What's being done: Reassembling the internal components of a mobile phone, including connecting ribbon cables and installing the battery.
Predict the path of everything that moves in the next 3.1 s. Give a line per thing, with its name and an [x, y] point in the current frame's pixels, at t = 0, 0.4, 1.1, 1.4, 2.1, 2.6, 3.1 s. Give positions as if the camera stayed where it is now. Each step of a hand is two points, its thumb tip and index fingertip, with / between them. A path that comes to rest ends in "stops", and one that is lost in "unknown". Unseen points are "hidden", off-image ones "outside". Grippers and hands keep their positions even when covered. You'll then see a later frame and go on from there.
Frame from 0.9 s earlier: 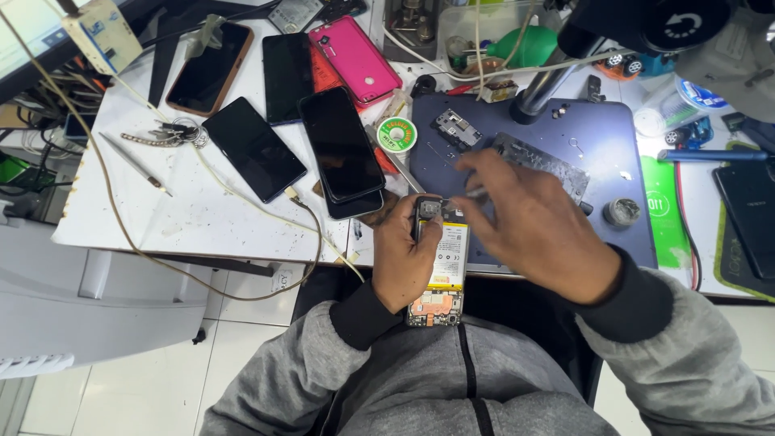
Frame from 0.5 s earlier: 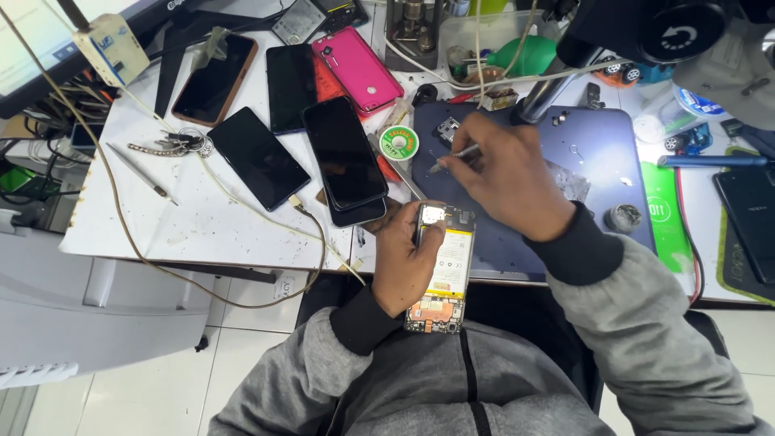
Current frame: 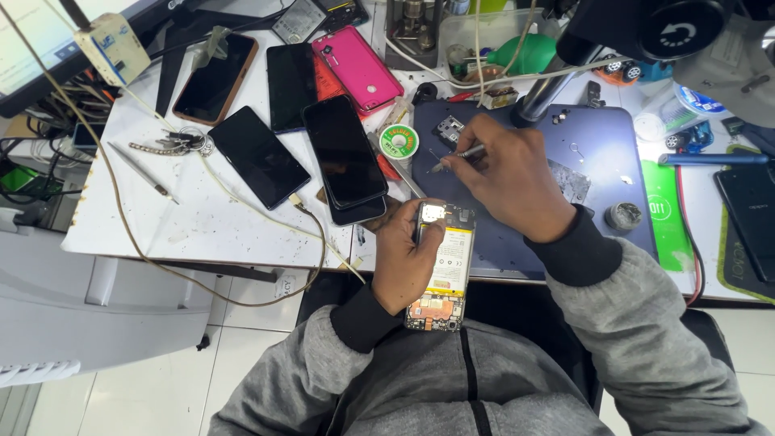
opened phone with exposed battery: [441, 266] [442, 261] [437, 268] [437, 268] [456, 257] stops
silver screwdriver with red cap: [470, 153] [506, 198] [669, 165] [608, 168] stops
left hand: [434, 216]/[435, 199] [424, 205]/[439, 197] [426, 206]/[432, 212] [421, 205]/[428, 214] [459, 189]/[464, 190] [434, 200]/[442, 211] [443, 199]/[448, 215]
right hand: [453, 162]/[465, 154] [496, 190]/[514, 192] [671, 170]/[683, 177] [724, 149]/[720, 162] unknown

